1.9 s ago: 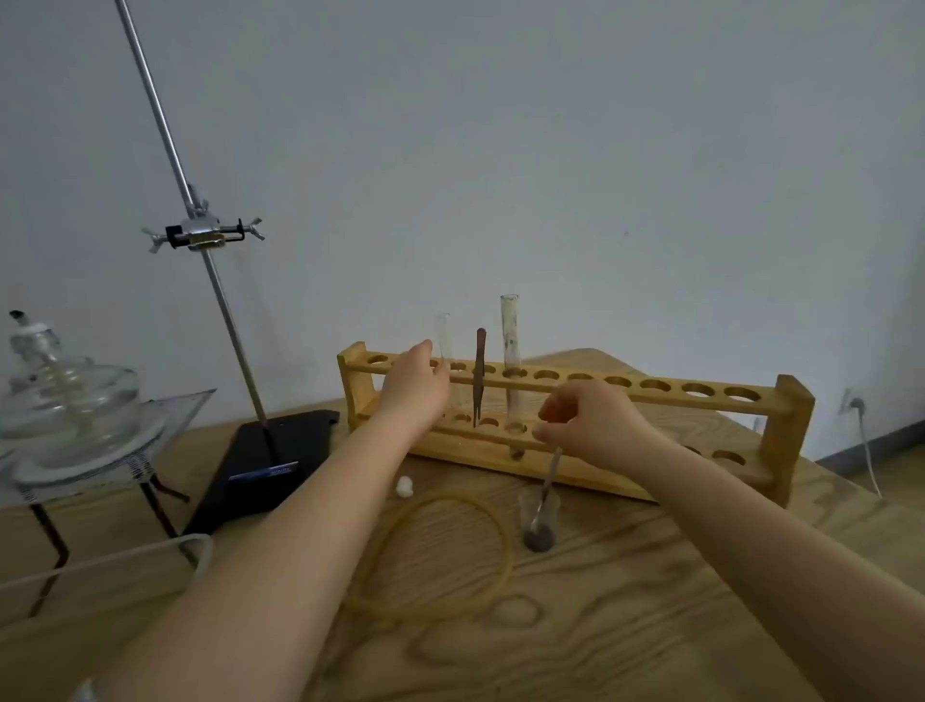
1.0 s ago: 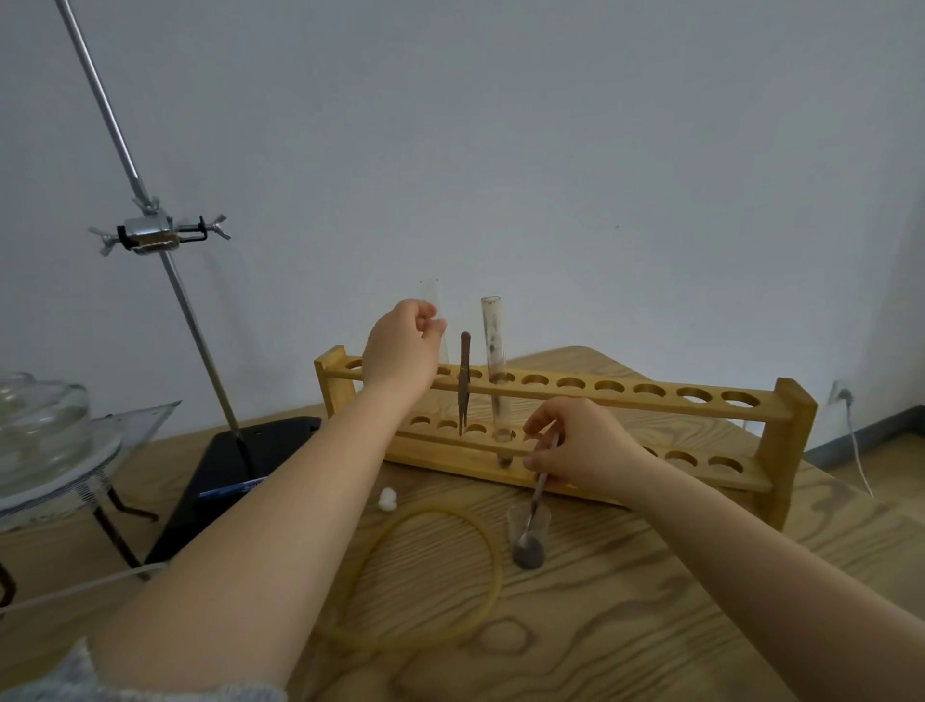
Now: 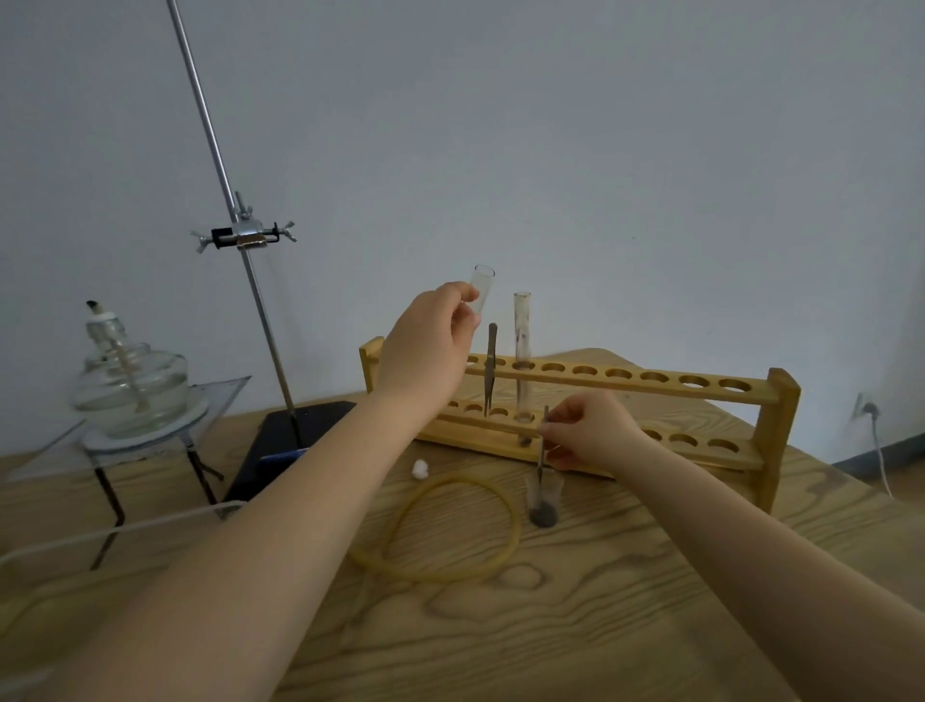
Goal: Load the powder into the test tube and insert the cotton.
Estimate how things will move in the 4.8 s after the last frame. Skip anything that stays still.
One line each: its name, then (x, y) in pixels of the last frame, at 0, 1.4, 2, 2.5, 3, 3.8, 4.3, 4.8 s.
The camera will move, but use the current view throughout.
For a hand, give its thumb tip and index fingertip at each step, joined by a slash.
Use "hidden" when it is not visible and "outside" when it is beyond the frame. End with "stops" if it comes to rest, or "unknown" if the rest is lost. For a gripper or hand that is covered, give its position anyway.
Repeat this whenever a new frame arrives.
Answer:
clear glass test tube: (476, 300) (517, 467) (523, 479) (517, 471) (501, 476) (496, 480) stops
metal spatula: (542, 460) (557, 465) (560, 469) (568, 467) (570, 462) (576, 458) (573, 455) (551, 458)
left hand: (470, 307)/(474, 286) (510, 484)/(518, 451) (522, 490)/(530, 461) (517, 480)/(510, 436) (498, 485)/(488, 437) (496, 485)/(486, 445) (502, 489)/(496, 456) (504, 489)/(496, 480)
right hand: (535, 427)/(542, 426) (565, 432)/(565, 433) (569, 432)/(566, 429) (587, 426)/(583, 428) (597, 428)/(593, 432) (606, 431)/(599, 435) (604, 429)/(595, 433) (580, 428)/(576, 431)

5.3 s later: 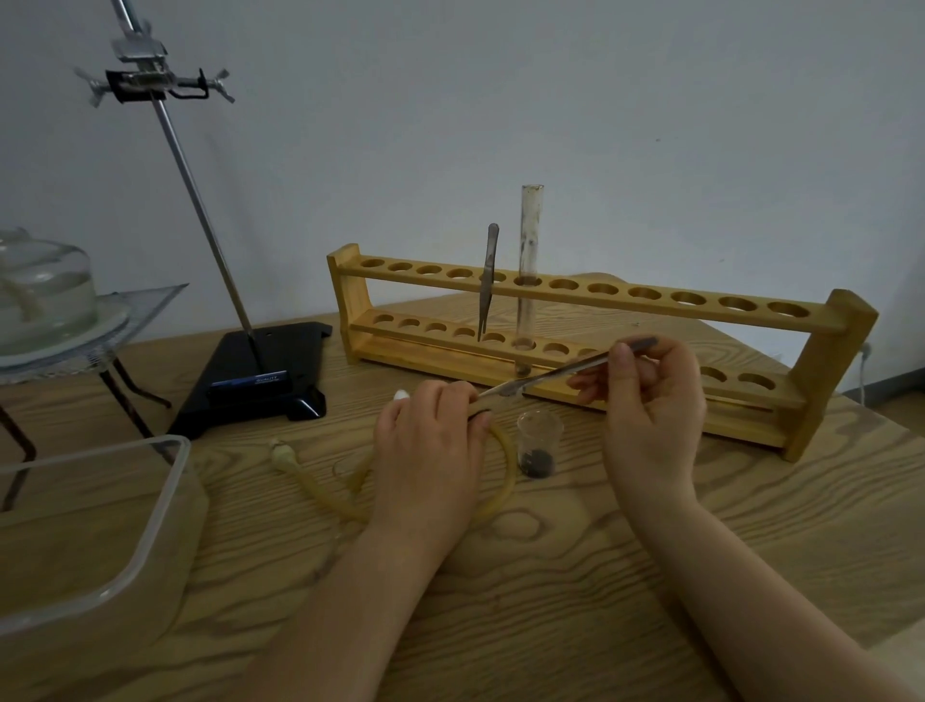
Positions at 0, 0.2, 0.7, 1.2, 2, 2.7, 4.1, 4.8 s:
clear glass test tube: (477, 402) (474, 398) (476, 400) (476, 400) (469, 381) (410, 335) (330, 311) (334, 345)
metal spatula: (561, 372) (597, 362) (568, 397) (559, 408) (562, 411) hidden (530, 392) (530, 392)
metal tweezers: (487, 281) (487, 281) (487, 281) (487, 281) (487, 281) (487, 281) (488, 281) (436, 323)
left hand: (480, 414)/(475, 403) (475, 408)/(469, 400) (476, 413)/(468, 404) (477, 411)/(467, 400) (473, 394)/(466, 374) (427, 327)/(421, 317) (339, 324)/(345, 310) (342, 358)/(345, 331)
right hand: (621, 343)/(620, 346) (647, 339)/(641, 343) (585, 361)/(574, 364) (571, 369)/(558, 375) (572, 360)/(606, 331) (509, 335)/(538, 286) (487, 262)/(492, 274) (443, 310)/(443, 300)

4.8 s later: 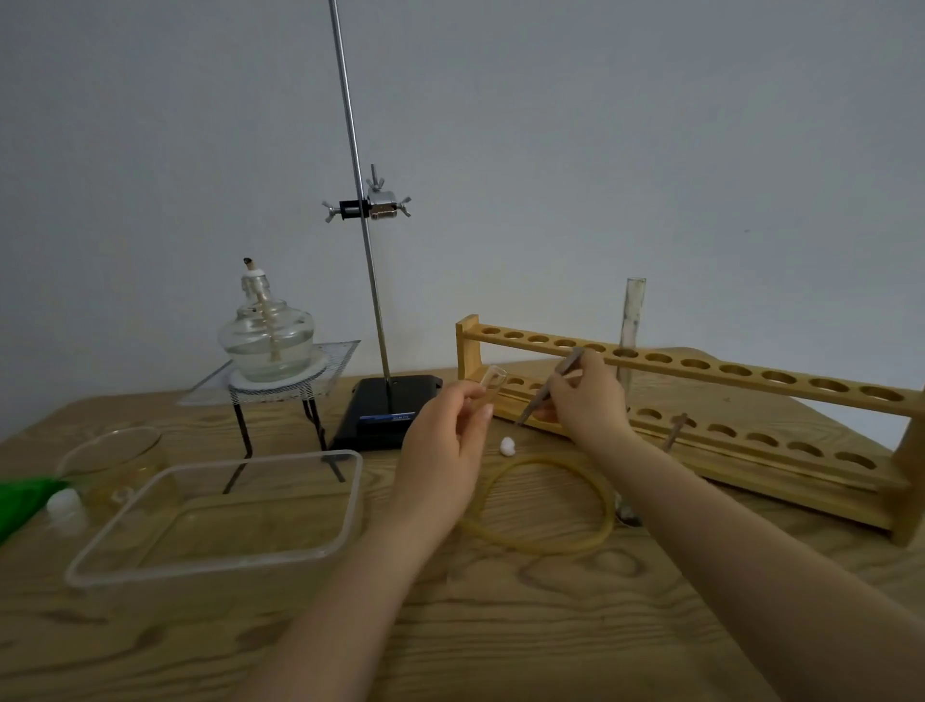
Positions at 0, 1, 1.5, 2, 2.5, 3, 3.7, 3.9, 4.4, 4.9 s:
clear glass test tube: (481, 394) (441, 458) stops
metal tweezers: (551, 384) (555, 404) (572, 392) (567, 395) (558, 399) (561, 395) (562, 393) (571, 371) (581, 310) (572, 319)
white cotton ball: (507, 446) (500, 421) (512, 415) (509, 426) (497, 432) (494, 434) (488, 434) stops
left hand: (488, 404)/(488, 384) (477, 451)/(480, 412) (480, 448)/(482, 415) (482, 450)/(485, 417) (482, 450)/(487, 417) (479, 451)/(485, 417) (477, 448)/(482, 416) (476, 447)/(481, 416) stops
right hand: (555, 373)/(556, 366) (542, 402)/(546, 394) (569, 388)/(575, 379) (555, 395)/(559, 388) (548, 399)/(552, 389) (551, 394)/(557, 385) (559, 390)/(565, 379) (567, 371)/(573, 362) (582, 306)/(582, 294) (571, 322)/(584, 297)

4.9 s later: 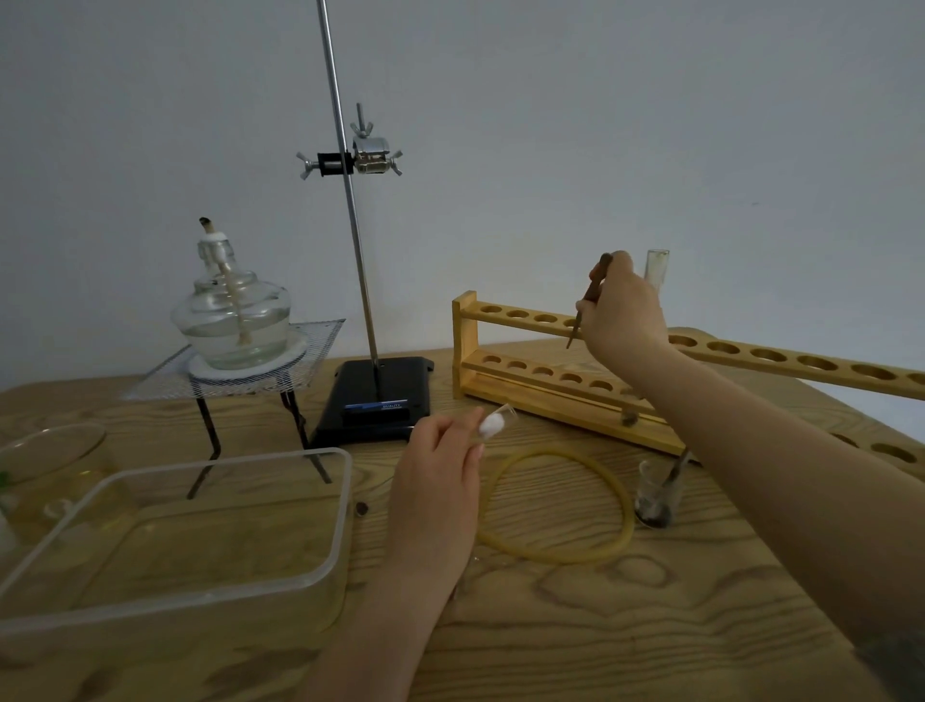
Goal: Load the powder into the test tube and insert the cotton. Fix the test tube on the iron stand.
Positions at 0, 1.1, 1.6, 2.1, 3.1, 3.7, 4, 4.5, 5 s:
clear glass test tube: (441, 457) (423, 449) (426, 405) (433, 406) (454, 443) (436, 445) (433, 452) (436, 465) (433, 469)
metal tweezers: (590, 297) (570, 325) stops
white cotton ball: (491, 426) (466, 407) (436, 390) (444, 393) (483, 427) (474, 432) (477, 438) (482, 453) (481, 458)
yellow rubber tubing with stopper: (627, 510) (627, 510) (618, 499) (490, 468) (667, 481) (524, 456) (527, 456) (673, 469) (671, 468)
left hand: (478, 443)/(480, 401) (456, 426)/(459, 387) (429, 409)/(430, 371) (439, 413)/(438, 375) (469, 443)/(475, 410) (458, 447)/(464, 418) (464, 449)/(472, 425) (470, 458)/(480, 437) (472, 460)/(480, 438)
right hand: (583, 301)/(598, 272) (509, 363)/(519, 330) (428, 495)/(439, 504) (485, 440)/(481, 413) (522, 441)/(509, 426) (539, 431)/(522, 417) (540, 431)/(521, 418) (527, 448)/(516, 430) (522, 450)/(516, 433)

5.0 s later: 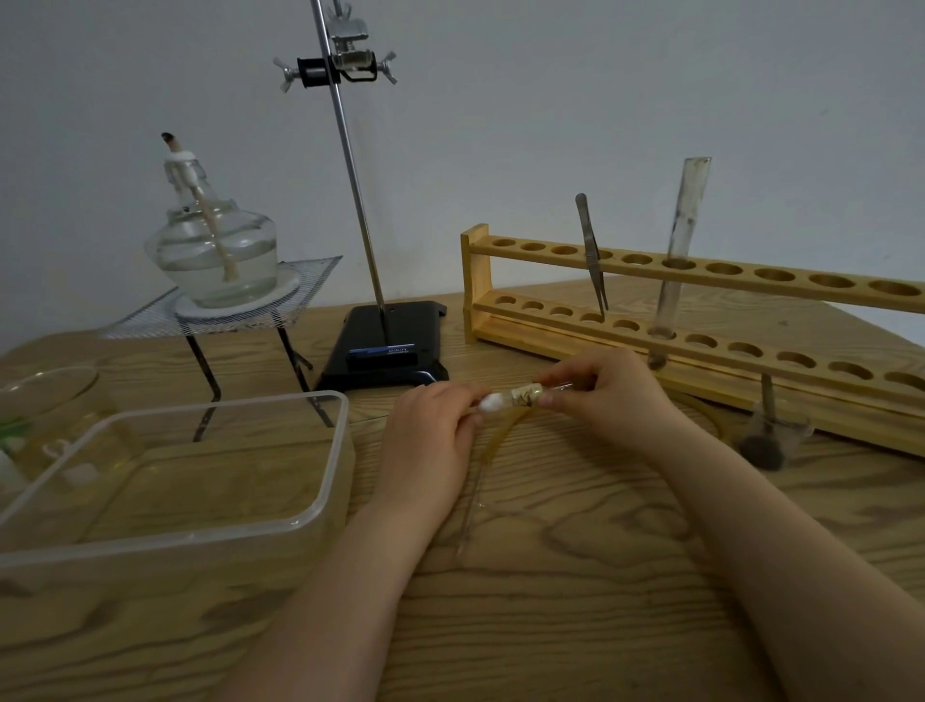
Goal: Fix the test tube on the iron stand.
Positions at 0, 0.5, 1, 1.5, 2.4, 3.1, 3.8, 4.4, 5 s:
clear glass test tube: (438, 414) (437, 408) (440, 420) (437, 419) (436, 420) (433, 423) (434, 422) (432, 414) (445, 378)
white cotton ball: (490, 402) (489, 397) (492, 414) (491, 413) (502, 414) (499, 420) (502, 420) (492, 400) (510, 359)
yellow rubber tubing with stopper: (704, 412) (706, 409) (711, 410) (708, 411) (710, 411) (710, 412) (710, 411) (709, 398) (726, 323)
left hand: (480, 405)/(489, 381) (481, 403)/(488, 377) (503, 417)/(505, 384) (503, 411)/(507, 393) (514, 412)/(519, 393) (513, 415)/(514, 393) (514, 418)/(514, 396) (504, 395)/(507, 373) (526, 351)/(527, 327)
right hand: (535, 394)/(528, 376) (534, 391)/(530, 377) (527, 418)/(518, 395) (523, 413)/(517, 401) (528, 399)/(524, 411) (518, 417)/(511, 408) (521, 415)/(516, 415) (510, 387)/(515, 386) (522, 351)/(531, 354)

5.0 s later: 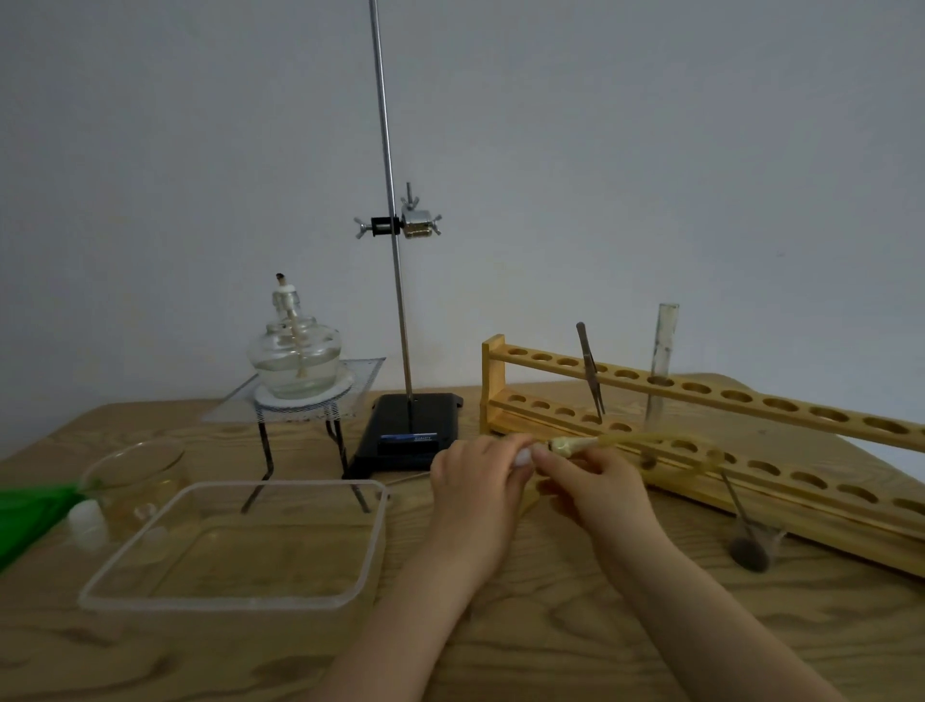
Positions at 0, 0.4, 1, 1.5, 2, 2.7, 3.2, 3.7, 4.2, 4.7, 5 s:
clear glass test tube: (470, 469) (474, 408) (481, 264) (499, 222) (496, 215) (488, 228) (459, 226) (439, 227) (428, 225) (414, 228) (411, 224)
white cotton ball: (523, 456) (533, 390) (567, 248) (575, 212) (573, 209) (565, 221) (525, 215) (484, 215) (465, 217) (445, 219) (451, 217)
yellow rubber tubing with stopper: (687, 441) (711, 382) (711, 294) (704, 270) (691, 267) (688, 279) (659, 281) (618, 281) (600, 281) (585, 282) (588, 284)
left hand: (536, 451)/(537, 430) (526, 391)/(526, 349) (430, 278)/(428, 232) (437, 232)/(416, 165) (441, 235)/(425, 199) (428, 233)/(422, 204) (426, 235)/(420, 210) (423, 232)/(422, 205) (417, 234)/(414, 210) (402, 236)/(399, 215) (403, 235)/(398, 216)
right hand: (533, 451)/(540, 452) (550, 369)/(548, 378) (589, 222)/(570, 243) (583, 203)/(570, 210) (580, 201)/(570, 208) (569, 213)/(561, 219) (535, 204)/(525, 213) (495, 199)/(491, 213) (466, 201)/(466, 215) (457, 198)/(452, 216) (411, 196)/(404, 262)

